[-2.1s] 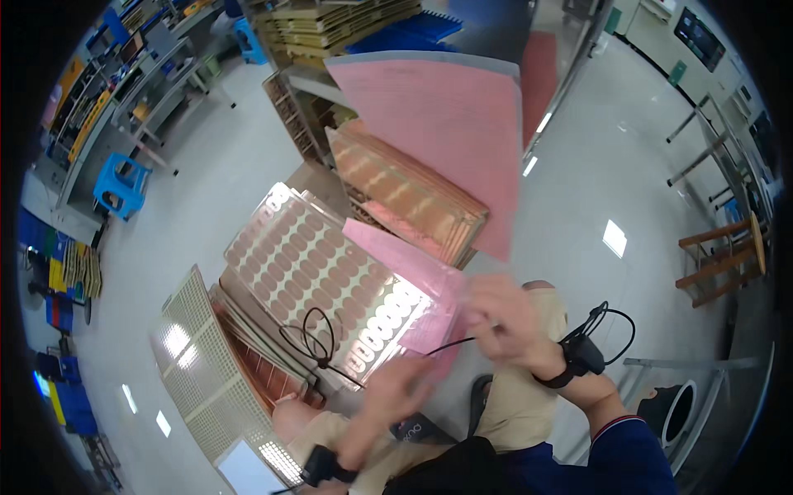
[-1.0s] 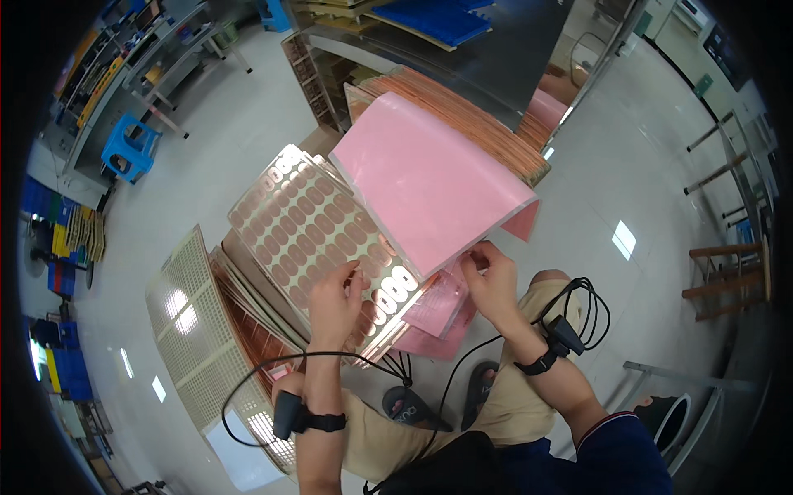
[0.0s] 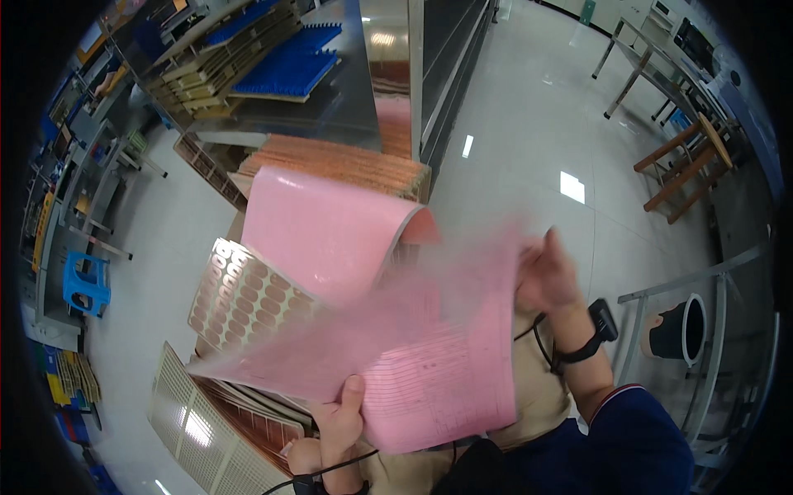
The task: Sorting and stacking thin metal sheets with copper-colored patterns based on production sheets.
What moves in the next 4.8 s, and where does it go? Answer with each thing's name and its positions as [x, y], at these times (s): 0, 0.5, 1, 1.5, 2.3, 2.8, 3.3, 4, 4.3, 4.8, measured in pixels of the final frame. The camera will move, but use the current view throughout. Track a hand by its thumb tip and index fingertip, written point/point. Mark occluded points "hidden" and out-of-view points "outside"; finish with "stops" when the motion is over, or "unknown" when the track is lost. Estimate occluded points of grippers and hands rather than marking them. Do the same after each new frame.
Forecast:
pink printed production card: [403, 353] [384, 298] [384, 296] [384, 298] [381, 302] [408, 307] [383, 332] [245, 332] [292, 327] [310, 346]
stack of oval-patterned copper sheets: [254, 309] [254, 309] [254, 309] [254, 309] [254, 309] [254, 309] [254, 309] [254, 309] [254, 309] [238, 304]
left hand: [371, 381]/[368, 366] [347, 355]/[333, 337] [349, 354]/[331, 336] [355, 355]/[339, 334] [355, 361]/[342, 339] [371, 351]/[371, 342] [362, 356]/[360, 336] [240, 368]/[243, 364] [275, 355]/[274, 355] [313, 379]/[295, 398]
right hand: [555, 220]/[496, 246] [493, 327]/[459, 318] [481, 328]/[448, 305] unknown

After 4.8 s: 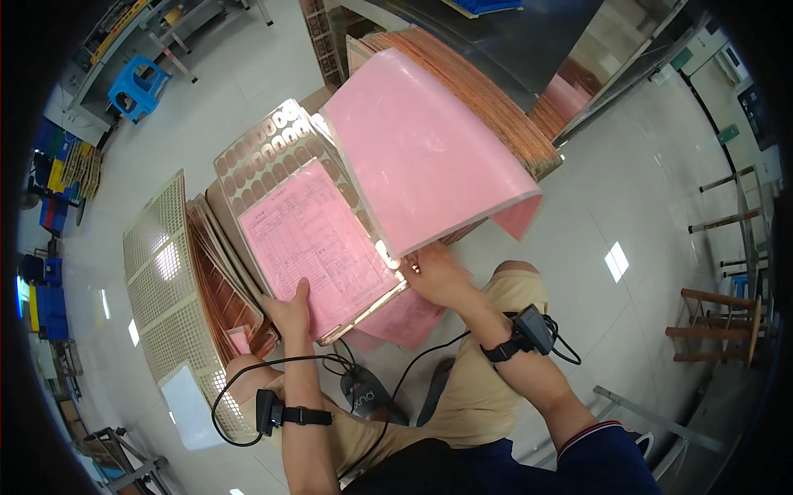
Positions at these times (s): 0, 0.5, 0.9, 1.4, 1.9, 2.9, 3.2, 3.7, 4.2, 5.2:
pink printed production card: [316, 247] [322, 246] [321, 247] [310, 256] [309, 258] [313, 261] [321, 258] [301, 258] [240, 339] hidden
stack of oval-patterned copper sheets: [279, 167] [282, 163] [277, 161] [285, 169] [290, 167] [293, 170] [289, 167] [235, 158] [104, 145] hidden
left hand: [300, 281]/[272, 288] [298, 284]/[295, 288] [291, 288]/[291, 285] [281, 286]/[283, 292] [277, 286]/[278, 292] [269, 291]/[283, 291] [280, 293]/[297, 290] [262, 290]/[285, 288] [183, 382]/[218, 377] unknown
right hand: [408, 262]/[412, 239] [405, 263]/[415, 247] [404, 246]/[414, 233] [398, 262]/[398, 250] [407, 265]/[408, 248] [405, 248]/[407, 250] [394, 253]/[411, 251] [360, 226]/[369, 214] [294, 296]/[361, 289] unknown

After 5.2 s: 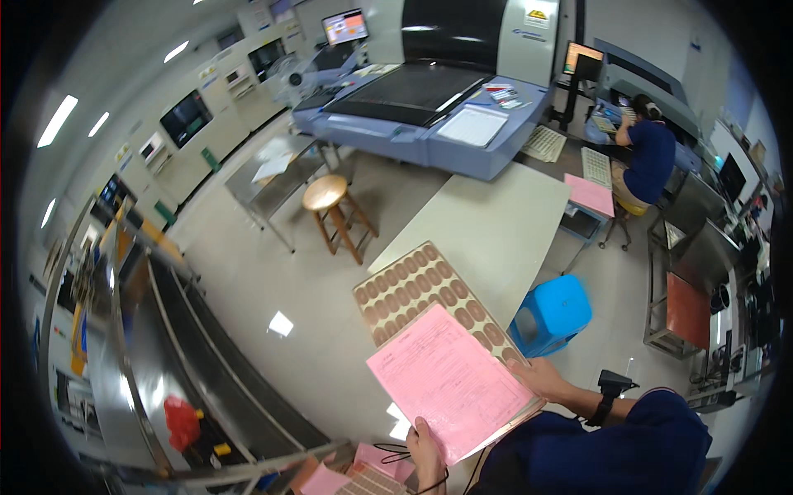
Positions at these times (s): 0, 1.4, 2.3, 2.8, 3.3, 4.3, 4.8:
pink printed production card: [446, 380] [426, 263] [346, 244] [334, 265] [387, 275] stops
stack of oval-patterned copper sheets: [421, 295] [464, 234] [447, 256] [446, 250] [444, 231] [442, 242] [442, 242]
left hand: [418, 419]/[430, 423] [399, 261]/[386, 256] [319, 268]/[319, 272] [302, 291]/[304, 293] [359, 281]/[359, 283] [433, 425]/[429, 419] outside
right hand: [510, 366]/[511, 378] [451, 283]/[450, 307] [439, 319]/[440, 324] [447, 291]/[444, 299] [447, 272]/[443, 278] [463, 347]/[461, 349] [436, 404]/[438, 405]

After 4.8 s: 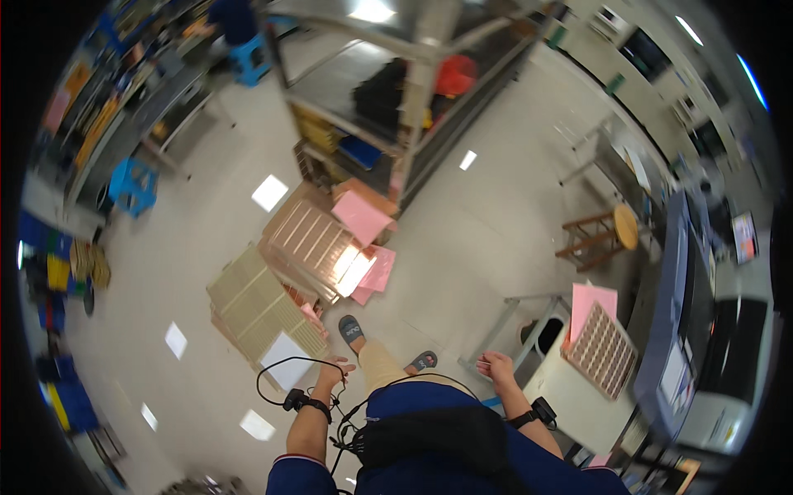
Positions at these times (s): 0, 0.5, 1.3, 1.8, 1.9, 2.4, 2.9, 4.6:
stack of grid-patterned copper sheets: [318, 244] [318, 244] [325, 244] [328, 247] [326, 247] [320, 248] [321, 248] [716, 343]
left hand: [351, 361]/[347, 360] [377, 336]/[374, 330] [363, 285]/[354, 301] [357, 296]/[365, 306] [354, 297]/[362, 310] [331, 304]/[335, 311] [329, 296]/[339, 301] [607, 368]/[594, 381]
right hand: [488, 353]/[483, 354] [391, 281]/[394, 285] [374, 260]/[376, 246] [383, 257]/[392, 245] [382, 256]/[390, 246] [369, 261]/[381, 265] [362, 253]/[367, 263] [612, 468]/[598, 479]

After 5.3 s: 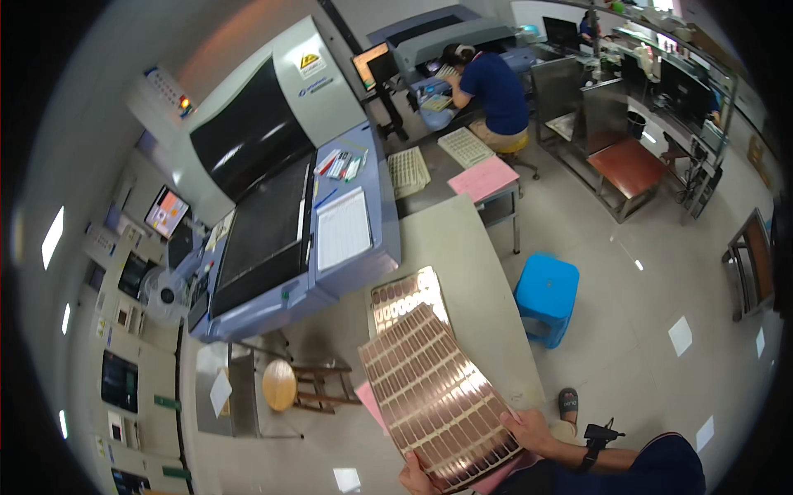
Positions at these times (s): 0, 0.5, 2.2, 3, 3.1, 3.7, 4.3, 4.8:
stack of grid-patterned copper sheets: [436, 396] [413, 348] [411, 356] stops
left hand: [412, 453]/[422, 453] [379, 382]/[388, 389] [596, 467]/[607, 461] outside outside outside outside outside
right hand: [503, 416]/[514, 425] [453, 374]/[461, 388] [545, 440]/[547, 434] outside outside outside outside outside

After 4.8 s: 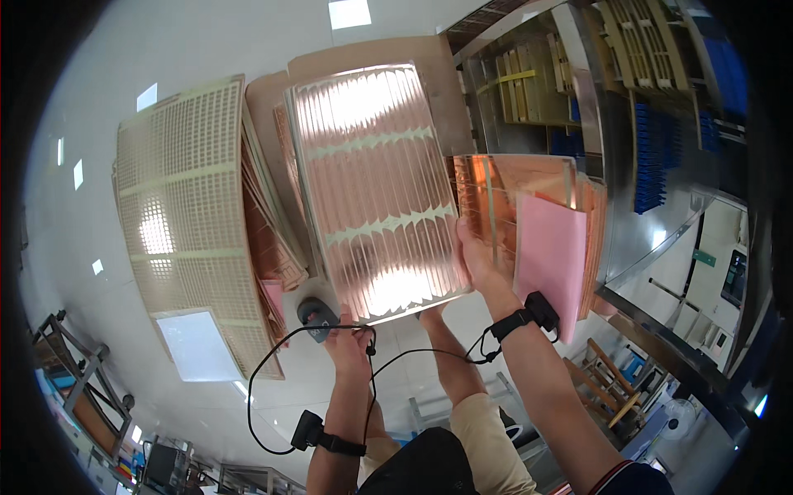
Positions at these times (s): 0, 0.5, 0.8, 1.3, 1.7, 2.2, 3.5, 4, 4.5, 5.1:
stack of stripe-patterned copper sheets: [378, 192] [365, 218] [367, 394] outside outside outside outside outside hidden hidden
left hand: [345, 313]/[350, 317] [309, 273]/[299, 274] [323, 454]/[321, 453] outside outside outside outside outside/[344, 492] [380, 321]/[345, 290] [347, 280]/[346, 282]
right hand: [467, 221]/[454, 236] [457, 244]/[442, 262] [468, 421]/[457, 450] outside outside outside outside [468, 464]/[463, 459] [436, 281]/[445, 275] [424, 261]/[433, 252]

